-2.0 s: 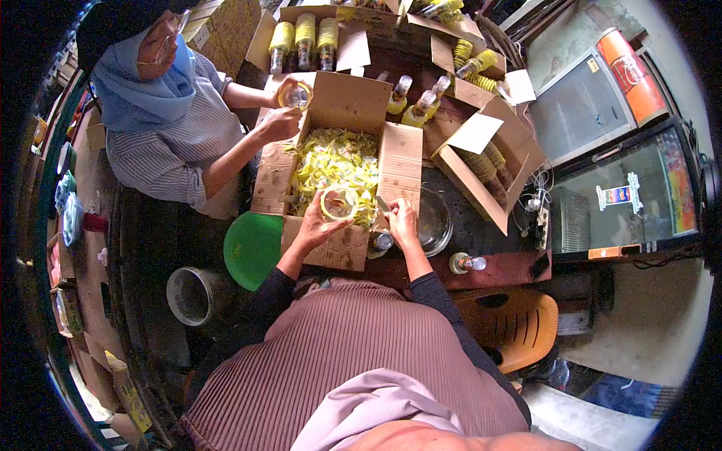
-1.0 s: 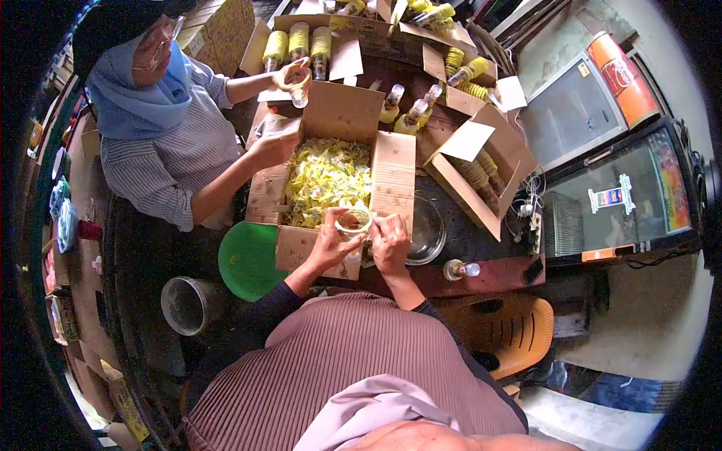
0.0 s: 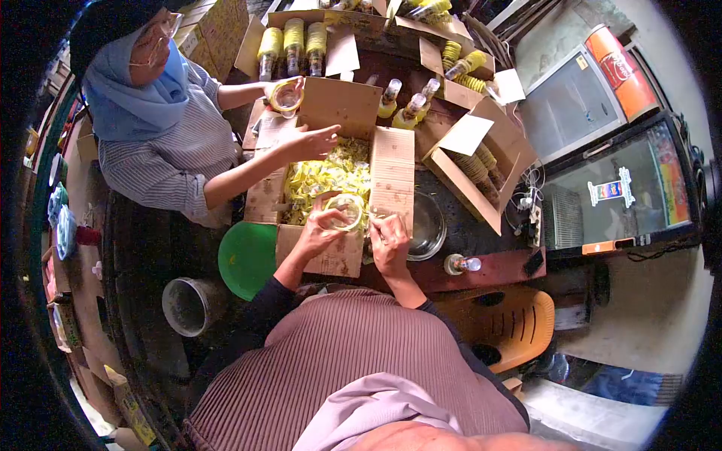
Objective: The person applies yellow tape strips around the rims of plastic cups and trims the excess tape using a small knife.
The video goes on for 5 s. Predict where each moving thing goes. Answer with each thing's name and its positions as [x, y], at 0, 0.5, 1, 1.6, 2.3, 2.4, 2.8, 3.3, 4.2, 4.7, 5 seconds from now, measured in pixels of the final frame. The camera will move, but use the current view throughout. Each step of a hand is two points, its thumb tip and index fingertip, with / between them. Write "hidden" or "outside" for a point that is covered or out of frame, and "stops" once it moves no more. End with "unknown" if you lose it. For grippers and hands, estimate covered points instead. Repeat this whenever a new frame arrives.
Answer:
clear plastic cup with yellow rim: [344, 213] [344, 214] [346, 221] [351, 221] [353, 215] [355, 215] [353, 210] [355, 212] [356, 221] [360, 214] [365, 224]
left hand: [348, 230]/[345, 221] [342, 235]/[347, 225] [346, 221]/[342, 218] [352, 225]/[348, 221] [353, 221]/[351, 215] [356, 224]/[355, 221] [356, 228]/[357, 224] [353, 228]/[356, 227] [355, 220]/[355, 215] [358, 223]/[361, 218] [363, 237]/[369, 230]

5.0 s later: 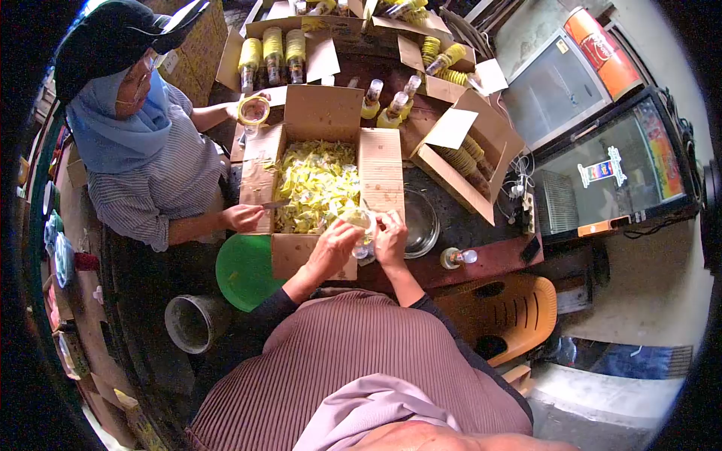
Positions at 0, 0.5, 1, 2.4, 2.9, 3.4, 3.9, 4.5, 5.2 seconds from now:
clear plastic cup with yellow rim: [357, 227] [348, 217] [354, 220] [351, 219] [348, 224] [347, 241] [364, 267] [377, 304] [432, 325]
small knife: [370, 212] [372, 225] [371, 223] [375, 222] [371, 217] [368, 236] [376, 225] [387, 228] [387, 228]
left hand: [356, 239]/[361, 232] [350, 227]/[348, 226] [356, 236]/[353, 235] [352, 233]/[341, 199] [350, 237]/[338, 210] [352, 248]/[340, 223] [370, 274]/[360, 249] [378, 305]/[364, 288] [426, 329]/[426, 311]
right hand: [374, 219]/[375, 219] [372, 231]/[374, 227] [371, 227]/[373, 221] [370, 226]/[373, 225] [374, 223]/[379, 217] [375, 241]/[372, 235] [383, 231]/[382, 228] [377, 282]/[375, 272] [430, 307]/[429, 307]

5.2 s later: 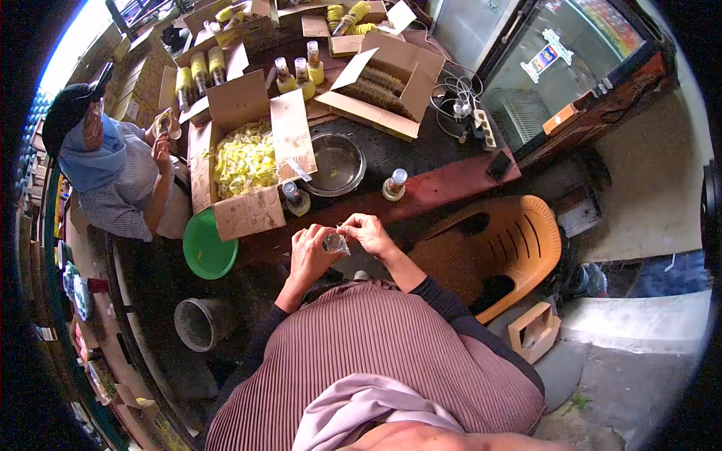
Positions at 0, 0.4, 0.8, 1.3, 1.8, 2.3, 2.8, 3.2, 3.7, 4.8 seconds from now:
clear plastic cup with yellow rim: [334, 242] [339, 252] [307, 216] [277, 189] [320, 196] [404, 173] [392, 184] stops
clear plastic cup with yellow rim: [292, 194] [292, 194] [292, 194] [292, 194] [292, 194] [292, 194] [292, 194] [291, 192] [320, 203] [350, 195]
left hand: [342, 253]/[333, 232] [344, 264]/[340, 241] [313, 228]/[297, 197] [279, 195]/[271, 185] [299, 198]/[299, 185] [264, 188]/[258, 177] [263, 206]/[252, 189] [263, 207]/[253, 190] [271, 209]/[262, 189] [316, 220]/[310, 213]
right hand: [337, 228]/[341, 230] [344, 228]/[345, 231] [342, 209]/[343, 211] [347, 217]/[351, 206] [329, 201]/[334, 193] [406, 172]/[415, 160] [382, 178]/[394, 152] [289, 203]/[281, 184] [318, 204]/[322, 190] [370, 187]/[362, 183]

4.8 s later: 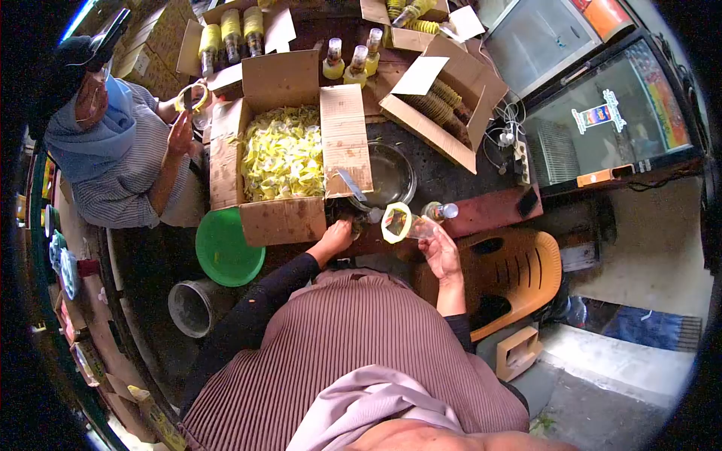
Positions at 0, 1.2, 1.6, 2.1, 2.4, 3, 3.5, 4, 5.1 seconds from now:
clear plastic cup with yellow rim: [406, 224] [337, 240] [323, 238] [285, 221] [286, 207] [292, 193] [308, 190] [312, 193] [315, 180]
small knife: [352, 186] [352, 186] [349, 183] [351, 181] [343, 181] [322, 201] [334, 198] [334, 196] [336, 189]
left hand: [355, 235]/[350, 226] [353, 249]/[349, 222] [337, 245]/[330, 218] [300, 233]/[283, 208] [297, 219]/[280, 193] [299, 205]/[286, 177] [311, 205]/[296, 178] [315, 207]/[302, 183] [320, 198]/[304, 169]
right hand: [436, 228]/[425, 217] [351, 230]/[353, 204] [356, 204]/[357, 194] [352, 196]/[359, 186] [356, 187]/[352, 181] [341, 211]/[333, 204] [347, 211]/[337, 201] [341, 205]/[342, 205] [350, 189]/[345, 185]

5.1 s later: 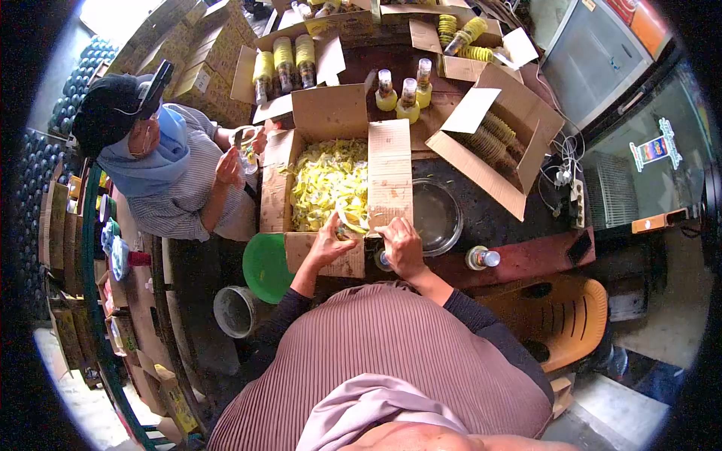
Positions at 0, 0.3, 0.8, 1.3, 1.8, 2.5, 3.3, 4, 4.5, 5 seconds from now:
clear plastic cup with yellow rim: [350, 223] [347, 225] [348, 224] [347, 229] [347, 230] [344, 225] [355, 248] [340, 252] [331, 243] [334, 242]
small knife: [373, 231] [373, 231] [366, 230] [365, 236] [362, 231] [382, 214] stops
left hand: [357, 238]/[345, 207] [354, 236]/[344, 215] [354, 243]/[348, 218] [349, 244]/[342, 219] [350, 241]/[345, 217] [351, 240]/[338, 215] [366, 265]/[359, 239] [349, 254]/[336, 240] [344, 252]/[325, 230] [345, 256]/[334, 232]
right hand: [386, 233]/[381, 229] [387, 236]/[380, 229] [380, 237]/[379, 233] [375, 240]/[374, 238] [375, 237]/[373, 237] [385, 223]/[390, 217] [362, 234]/[364, 233] [412, 196]/[408, 205] [351, 225]/[354, 214] [351, 225]/[353, 231]

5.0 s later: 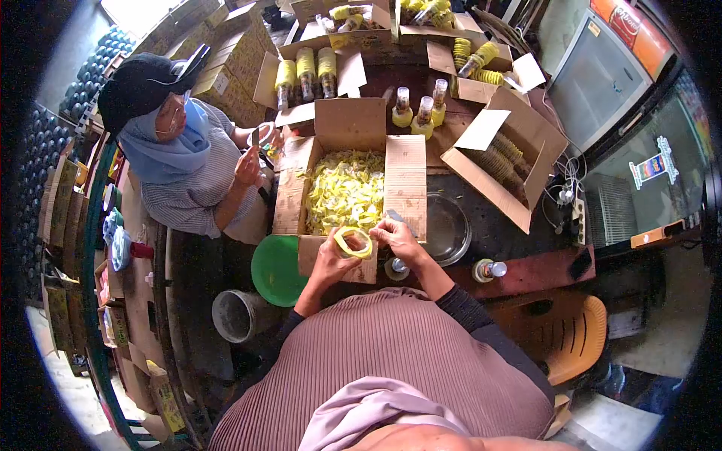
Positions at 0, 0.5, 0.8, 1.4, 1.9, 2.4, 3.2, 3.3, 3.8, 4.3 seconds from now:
small knife: [395, 216] [395, 216] [400, 222] [394, 226] [385, 237] [386, 238] [377, 230] [382, 225] [379, 233] [376, 239]
left hand: [362, 258]/[352, 234] [362, 257]/[358, 242] [363, 255]/[356, 238] [364, 245]/[348, 234] [365, 240]/[354, 229] [364, 246]/[353, 226] [362, 246]/[351, 227] [363, 242]/[348, 220] [364, 242]/[351, 224] [363, 248]/[354, 226]
right hand: [370, 228]/[371, 234] [379, 230]/[381, 232] [404, 233]/[409, 222] [405, 231]/[406, 227] [397, 243]/[392, 236] [392, 245]/[391, 239] [383, 245]/[382, 242] [388, 238]/[388, 238] [386, 242]/[389, 241] [381, 248]/[384, 247]

